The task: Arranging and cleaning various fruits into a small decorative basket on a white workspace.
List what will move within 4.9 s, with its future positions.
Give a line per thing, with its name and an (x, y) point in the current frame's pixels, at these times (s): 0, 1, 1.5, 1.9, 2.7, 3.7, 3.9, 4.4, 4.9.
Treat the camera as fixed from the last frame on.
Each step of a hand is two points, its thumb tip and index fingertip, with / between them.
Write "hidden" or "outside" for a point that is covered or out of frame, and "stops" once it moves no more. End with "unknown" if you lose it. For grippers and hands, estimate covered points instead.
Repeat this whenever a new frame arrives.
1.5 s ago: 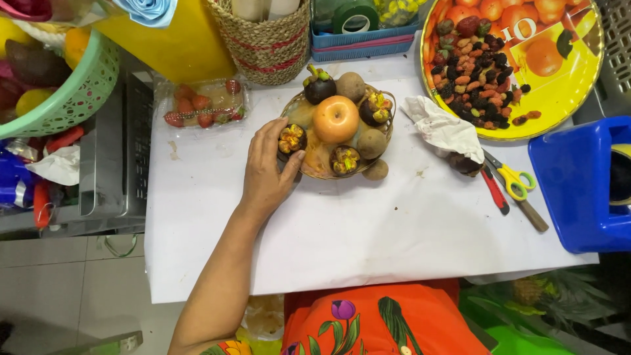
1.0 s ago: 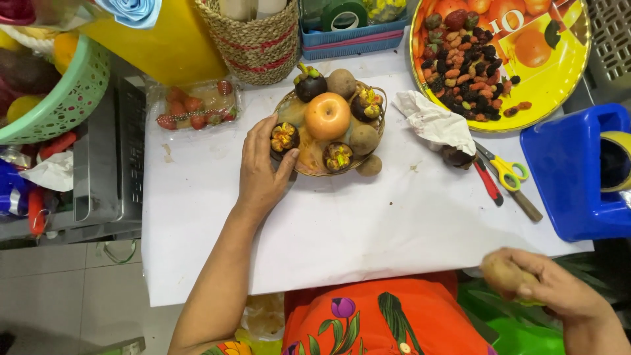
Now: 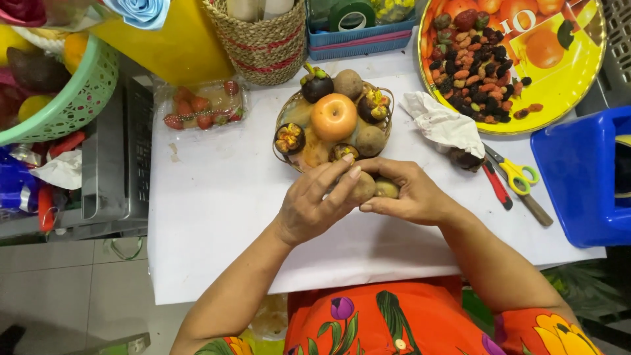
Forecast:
round brown sapodilla: (360, 186) (285, 98) (295, 108) (293, 105) (294, 109) (289, 100) (299, 107) (299, 109) (295, 110)
oval greenish-brown sapodilla: (385, 188) (432, 152) (431, 152) (431, 149) stops
left hand: (364, 194)/(364, 172) (283, 107)/(279, 76) (300, 115)/(295, 93) (298, 114)/(296, 90) (297, 114)/(300, 97) (293, 107)/(292, 83) (301, 115)/(302, 87) (304, 117)/(302, 95) (301, 114)/(297, 89)
right hand: (363, 205)/(351, 169) (429, 131)/(415, 119) (426, 133)/(415, 121) (423, 133)/(414, 121) (421, 135)/(412, 123) (419, 137)/(411, 125) stops

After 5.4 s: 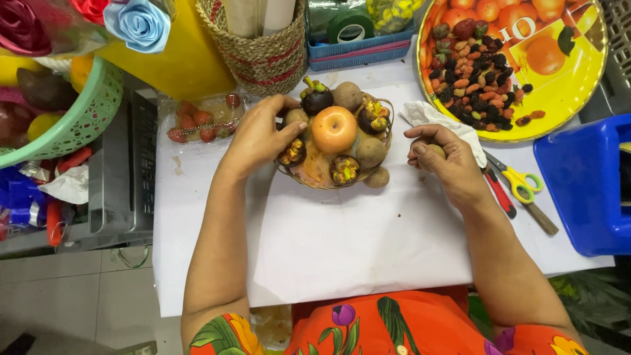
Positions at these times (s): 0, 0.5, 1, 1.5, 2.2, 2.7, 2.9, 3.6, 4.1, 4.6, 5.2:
oval greenish-brown sapodilla: (433, 155) (428, 123) (372, 84) (364, 91) (374, 85) (397, 81) (398, 71) (385, 98) (396, 93) (396, 94) (401, 91)
left hand: (300, 126)/(298, 104) (301, 125)/(297, 106) (303, 126)/(291, 107) (296, 125)/(293, 105) (294, 120)/(292, 103) (296, 121)/(295, 103) (296, 124)/(293, 104) (302, 122)/(299, 122) (310, 145)/(304, 130) (323, 165)/(317, 137) (310, 149)/(302, 142)
right hand: (415, 145)/(409, 132) (404, 118)/(402, 100) (350, 96)/(351, 76) (351, 111)/(346, 87) (359, 104)/(346, 78) (388, 71)/(375, 60) (408, 52)/(386, 42) (377, 107)/(358, 90) (385, 103)/(370, 85) (385, 105)/(368, 87) (390, 102)/(373, 82)

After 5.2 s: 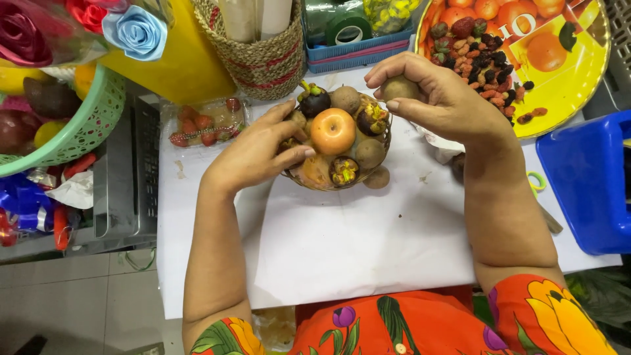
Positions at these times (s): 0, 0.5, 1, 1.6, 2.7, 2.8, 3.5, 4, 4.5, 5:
oval greenish-brown sapodilla: (399, 92) (390, 97) (384, 101) (323, 167) (312, 173) stops
left hand: (310, 151)/(303, 144) (296, 131)/(286, 116) (292, 126)/(286, 101) (291, 128)/(293, 106) (286, 162)/(282, 135) (288, 163)/(283, 137) (289, 171)/(284, 138) (295, 174)/(283, 137) (296, 176)/(283, 131) (307, 178)/(292, 121)
right hand: (388, 103)/(371, 84) (385, 118)/(372, 80) (384, 122)/(370, 84) (328, 181)/(311, 156) (312, 176)/(311, 172) (310, 174)/(311, 172) (310, 178)/(301, 171) (345, 154)/(335, 142) (326, 153)/(320, 126) (299, 150)/(305, 136)

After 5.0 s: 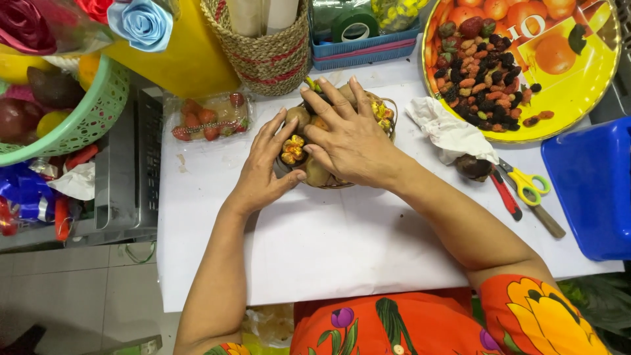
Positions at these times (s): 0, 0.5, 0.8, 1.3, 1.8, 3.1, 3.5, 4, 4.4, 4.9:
left hand: (310, 175)/(297, 118) (311, 172)/(295, 117) (311, 170)/(294, 116) (307, 168)/(294, 119) (307, 168)/(294, 119) (296, 170)/(290, 123) (299, 169)/(290, 134) stops
right hand: (303, 147)/(310, 133) (302, 142)/(313, 137) (294, 138)/(310, 135) (293, 133)/(299, 121) (292, 138)/(290, 115) (423, 81)/(419, 53) (394, 120)/(394, 96) (384, 127)/(386, 107) (411, 125)/(403, 119) (399, 145)/(391, 147)

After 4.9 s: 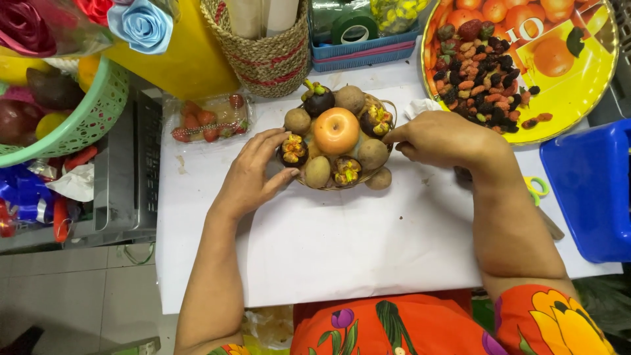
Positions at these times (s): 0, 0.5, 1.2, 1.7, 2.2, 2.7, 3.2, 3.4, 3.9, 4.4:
left hand: (294, 169)/(290, 133) (296, 172)/(288, 135) (295, 172)/(289, 135) (297, 172)/(289, 135) (256, 140)/(248, 122) (215, 141)/(197, 111) (204, 132)/(196, 119) (208, 133)/(199, 118) (220, 130)/(211, 110) (290, 160)/(282, 119)
right hand: (398, 147)/(390, 149) (411, 133)/(393, 121) (383, 111)/(372, 90) (409, 84)/(404, 42) (507, 48)/(511, 11) (511, 49)/(515, 12) (505, 51)/(507, 14) (464, 68)/(467, 37) (438, 138)/(441, 113) (434, 144)/(432, 127)

